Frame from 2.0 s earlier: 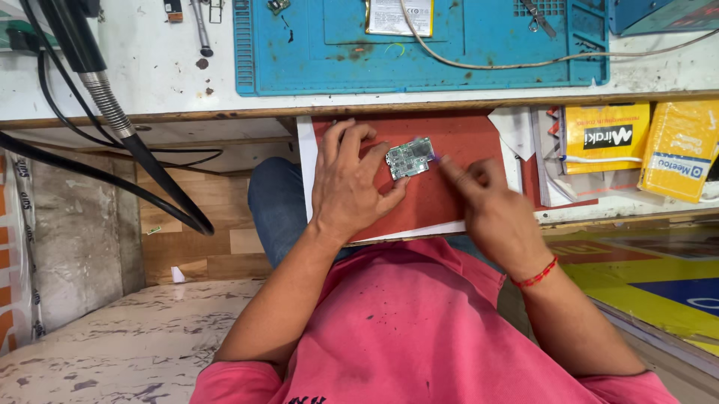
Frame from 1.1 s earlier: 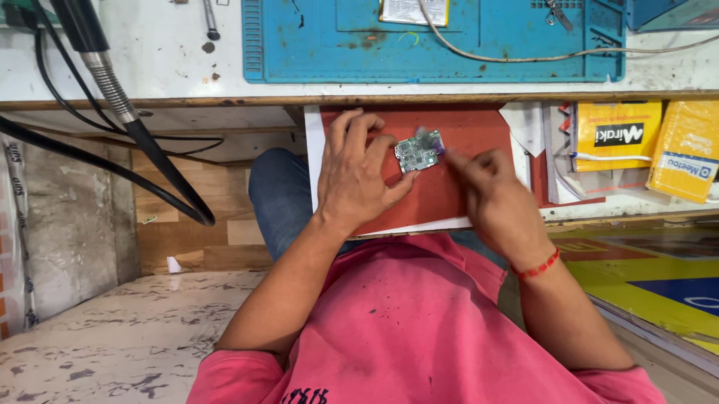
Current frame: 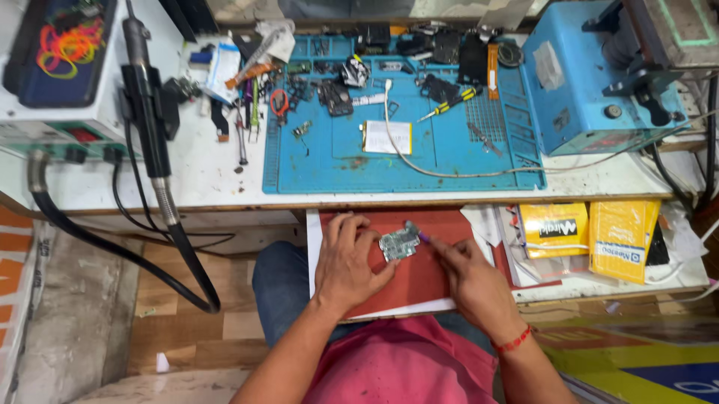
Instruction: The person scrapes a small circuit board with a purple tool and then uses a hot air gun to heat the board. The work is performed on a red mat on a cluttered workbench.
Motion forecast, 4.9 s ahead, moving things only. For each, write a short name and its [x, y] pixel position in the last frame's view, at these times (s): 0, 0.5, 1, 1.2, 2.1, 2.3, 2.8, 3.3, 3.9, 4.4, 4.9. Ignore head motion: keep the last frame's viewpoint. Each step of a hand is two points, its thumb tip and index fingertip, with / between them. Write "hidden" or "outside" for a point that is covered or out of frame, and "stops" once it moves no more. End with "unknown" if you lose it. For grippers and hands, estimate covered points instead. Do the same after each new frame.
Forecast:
purple toothbrush: [426, 239] [418, 263] [416, 254] [407, 259] [403, 257] [411, 251] [427, 241] [404, 264] [414, 244] [407, 256] [409, 253]
right hand: [445, 266]/[433, 242] [446, 287]/[419, 256] [448, 283]/[421, 255] [438, 279]/[410, 254] [431, 281]/[405, 258] [439, 279]/[414, 251] [455, 276]/[433, 243] [432, 287]/[410, 263] [442, 275]/[418, 247] [439, 283]/[411, 257] [434, 278]/[411, 251]

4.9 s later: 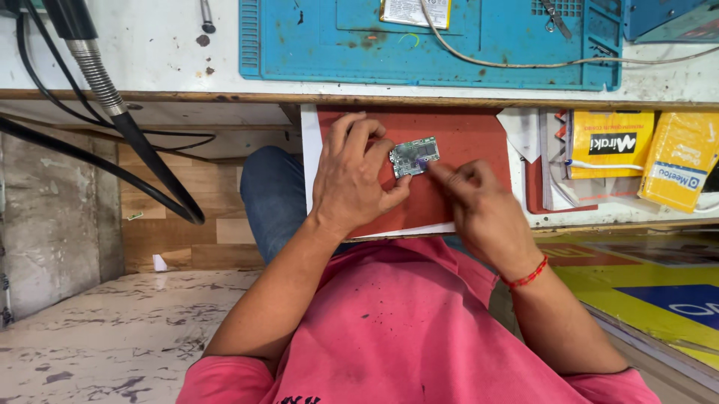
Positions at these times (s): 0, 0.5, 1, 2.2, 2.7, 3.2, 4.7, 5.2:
purple toothbrush: [427, 165] [440, 151] [441, 149] [433, 159] [429, 170] [429, 163] [442, 151] [439, 157]
right hand: [454, 196]/[431, 163] [465, 186]/[447, 156] [473, 186]/[449, 152] [459, 195]/[435, 156] [467, 207]/[432, 171] [456, 194]/[433, 159] [468, 188]/[448, 155] [466, 192]/[442, 158]

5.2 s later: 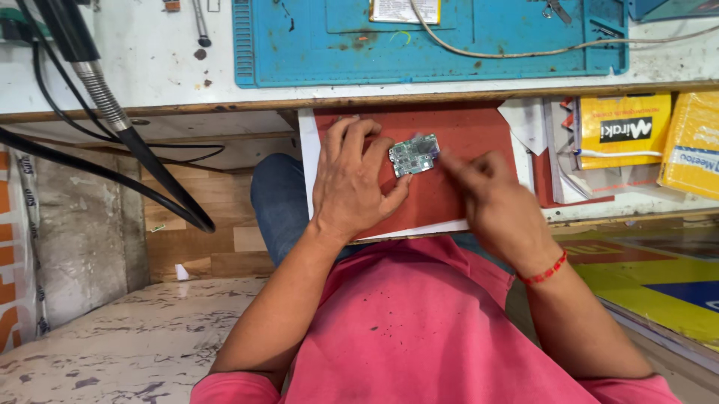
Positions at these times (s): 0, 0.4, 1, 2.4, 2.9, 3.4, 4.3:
purple toothbrush: [438, 156] [436, 152] [433, 159] [434, 141] [426, 151] [431, 153] [435, 151]

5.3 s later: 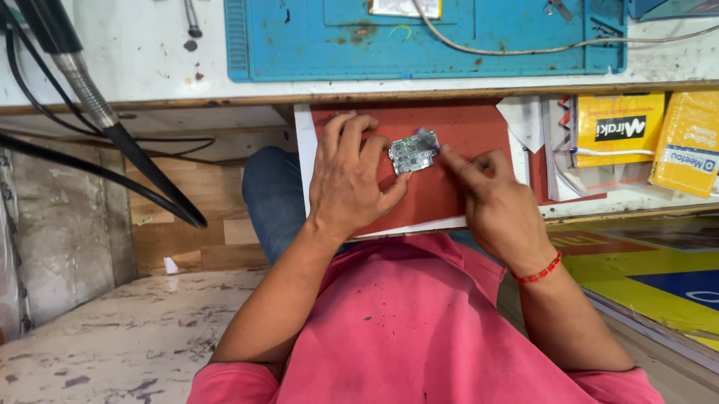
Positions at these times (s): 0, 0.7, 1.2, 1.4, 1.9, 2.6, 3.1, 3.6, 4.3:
purple toothbrush: [439, 149] [429, 151] [421, 163] [414, 156] [410, 152] [413, 165] [419, 171] [420, 169] [429, 152]
right hand: [475, 189]/[444, 153] [461, 186]/[435, 155] [456, 194]/[424, 160] [451, 197]/[422, 159] [444, 195]/[418, 157] [449, 196]/[421, 163] [453, 201]/[426, 171] [455, 197]/[425, 165] [459, 182]/[433, 150]

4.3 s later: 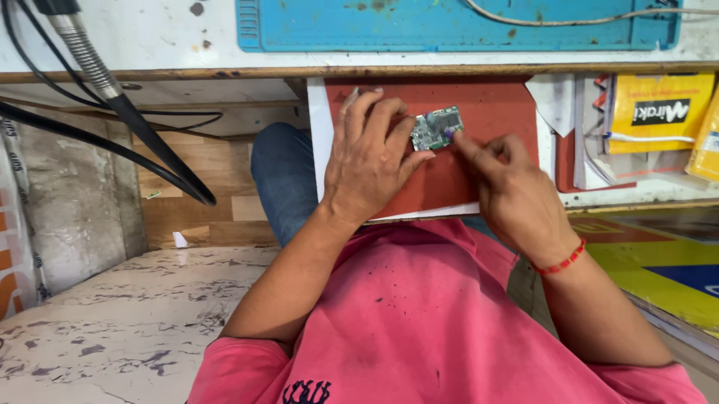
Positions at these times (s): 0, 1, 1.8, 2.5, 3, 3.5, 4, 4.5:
purple toothbrush: [452, 134] [460, 147] [462, 134] [468, 125] [471, 124] [463, 127] [465, 122] [469, 115]
right hand: [482, 167]/[456, 132] [496, 183]/[464, 143] [496, 173]/[468, 136] [495, 168]/[473, 130] [494, 168]/[477, 134] [489, 166]/[465, 136] [485, 160]/[471, 132] [490, 157]/[474, 127]

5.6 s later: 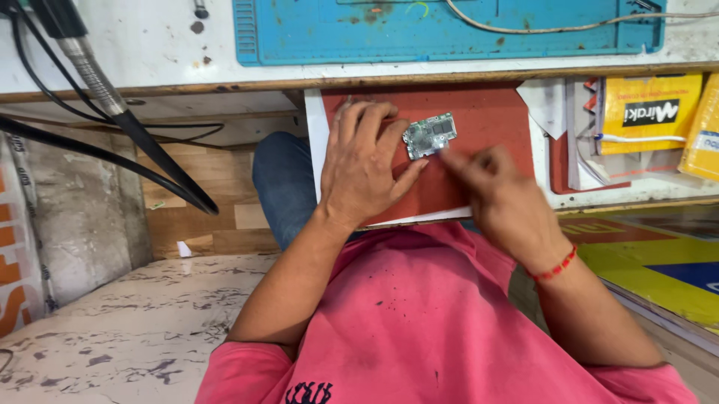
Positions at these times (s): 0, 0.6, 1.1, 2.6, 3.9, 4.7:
purple toothbrush: [440, 150] [451, 144] [455, 138] [449, 137] [435, 150] [432, 153]
right hand: [478, 185]/[443, 150] [486, 179]/[459, 146] [490, 179]/[462, 142] [484, 182]/[456, 141] [476, 185]/[443, 151] [471, 183]/[439, 152]

